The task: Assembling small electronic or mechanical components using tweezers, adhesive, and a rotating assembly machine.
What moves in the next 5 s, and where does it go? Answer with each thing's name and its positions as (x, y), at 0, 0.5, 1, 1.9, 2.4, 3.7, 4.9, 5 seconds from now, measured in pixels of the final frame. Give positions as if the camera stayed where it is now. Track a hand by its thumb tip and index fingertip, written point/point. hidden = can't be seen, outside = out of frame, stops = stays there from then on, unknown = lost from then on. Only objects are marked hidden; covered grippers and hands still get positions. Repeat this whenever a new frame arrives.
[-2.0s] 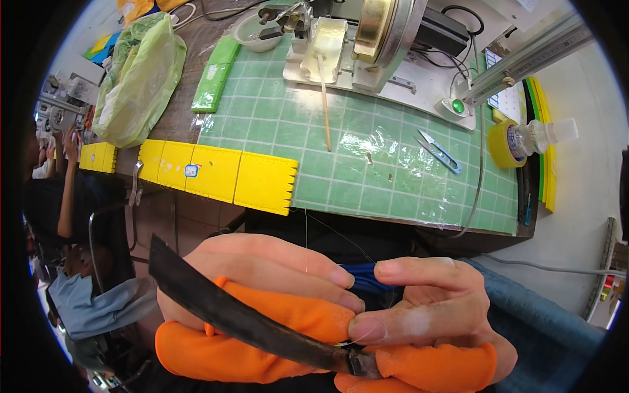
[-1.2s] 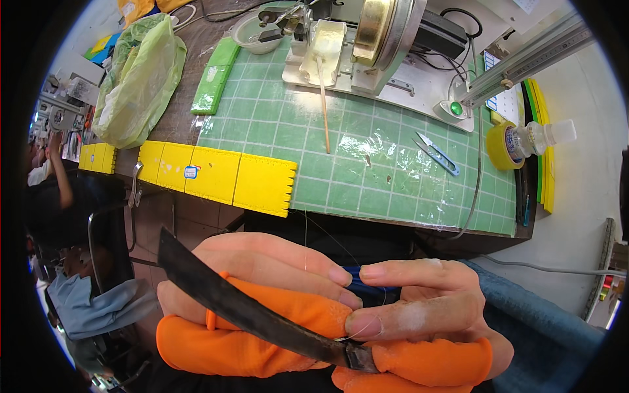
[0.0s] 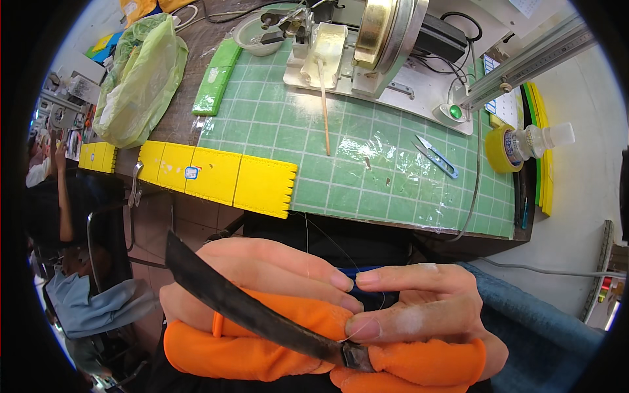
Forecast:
black metal blade tool: (285, 332) (289, 325) (316, 335) (517, 245) (476, 183) (410, 173) stops
thin clear line with small green sleeve: (347, 339) (349, 331) (312, 265) (378, 304) (372, 300) (383, 287) (384, 283) (386, 282)
left hand: (328, 368)/(336, 340) (335, 352)/(344, 323) (341, 339)/(341, 317) (338, 306)/(338, 259) (363, 286)/(350, 243) (360, 307)/(329, 281) (341, 263)/(331, 248) (341, 263)/(331, 248)
right hand: (351, 345)/(364, 344) (351, 328)/(359, 335) (358, 341)/(375, 340) (489, 196)/(518, 192) (474, 200)/(474, 183) (387, 335)/(386, 210) (381, 288)/(403, 239) (379, 288)/(401, 240)

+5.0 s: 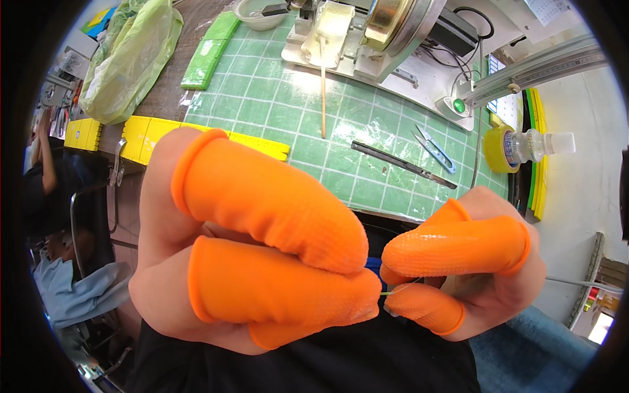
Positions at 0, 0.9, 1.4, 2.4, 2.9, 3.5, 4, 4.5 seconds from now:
thin clear line with small green sleeve: (387, 293) (383, 306) (381, 313) (222, 250) hidden hidden hidden hidden
left hand: (333, 268)/(324, 256) (303, 332)/(296, 219) (333, 306)/(346, 239) (194, 246)/(186, 210) unknown
right hand: (376, 295)/(406, 245) (367, 296)/(395, 269) (363, 328)/(406, 276) (249, 259)/(226, 225) (323, 228)/(302, 188) (331, 253)/(328, 230) (347, 230)/(342, 209) (350, 214)/(346, 190)

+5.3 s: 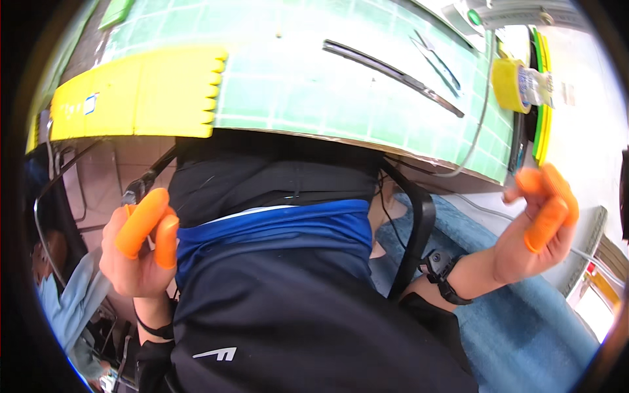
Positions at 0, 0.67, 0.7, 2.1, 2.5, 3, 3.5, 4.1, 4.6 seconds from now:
thin clear line with small green sleeve: hidden hidden hidden (390, 373) (293, 317) (269, 311) (277, 244) (242, 233) (239, 234)
left hand: (170, 211)/(152, 191) (192, 209)/(178, 188) (193, 209)/(179, 189) (255, 375)/(233, 351) (136, 334)/(136, 296) (233, 321)/(224, 303) (137, 268)/(143, 247) (58, 252)/(63, 237) unknown
right hand: (541, 201)/(541, 171) (433, 183)/(452, 174) (434, 183)/(452, 175) (530, 336)/(542, 307) (579, 225)/(580, 209) (367, 352)/(373, 266) (435, 221)/(435, 203) (572, 189)/(570, 171) (570, 194)/(568, 179)

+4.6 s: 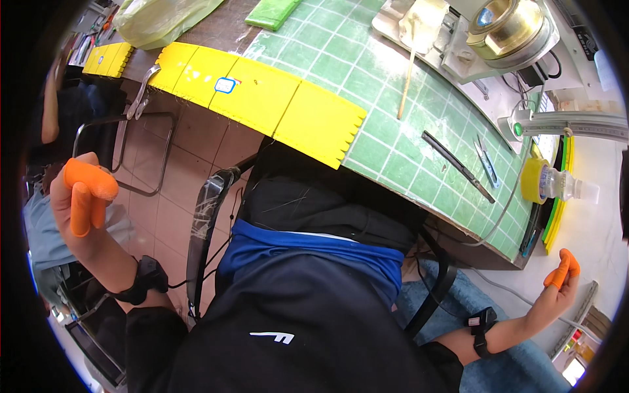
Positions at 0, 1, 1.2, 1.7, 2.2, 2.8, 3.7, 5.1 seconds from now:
thin clear line with small green sleeve: (381, 235) (404, 230) (370, 241) hidden hidden hidden hidden hidden
left hand: (79, 193)/(87, 164) (270, 242)/(269, 226) (89, 266)/(134, 187) unknown
right hand: (563, 264)/(563, 252) (551, 231)/(542, 216) (507, 204)/(491, 196) (502, 201)/(487, 166) (456, 199)/(448, 188) (437, 191)/(437, 173) (468, 182)/(462, 180) (452, 165)/(450, 142)

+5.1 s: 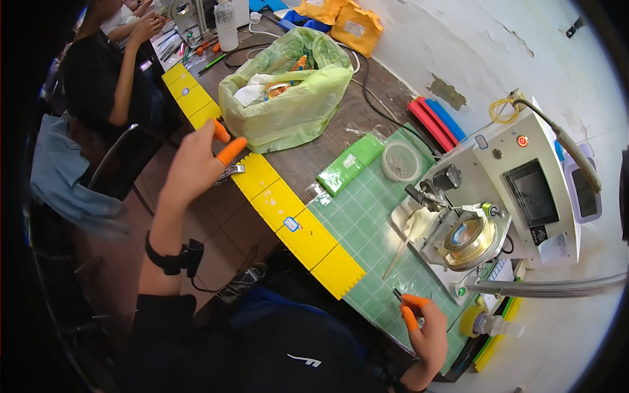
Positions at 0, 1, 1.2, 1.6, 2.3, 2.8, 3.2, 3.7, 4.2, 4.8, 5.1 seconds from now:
left hand: (236, 141)/(221, 137) (266, 120)/(270, 128) (523, 223)/(497, 191) unknown
right hand: (406, 311)/(409, 298) (492, 332)/(505, 313) (519, 358)/(599, 232) unknown

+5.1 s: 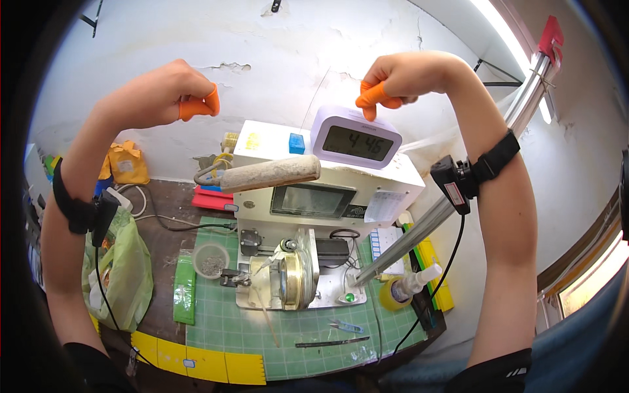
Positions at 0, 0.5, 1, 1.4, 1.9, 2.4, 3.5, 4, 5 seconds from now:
left hand: (203, 107)/(207, 109) (243, 95)/(242, 96) (244, 99)/(244, 100) (243, 103)/(242, 103) (232, 107)/(231, 108) (217, 112)/(216, 113) (257, 20)/(268, 18) (233, 49)/(236, 52) (223, 109)/(220, 109)
right hand: (362, 103)/(375, 116) (343, 86)/(347, 89) (356, 60)/(355, 61) (358, 29)/(357, 22) (369, 99)/(358, 101) (375, 82)/(362, 78) (292, 21)/(281, 23) (334, 26)/(320, 39) (369, 93)/(366, 97)

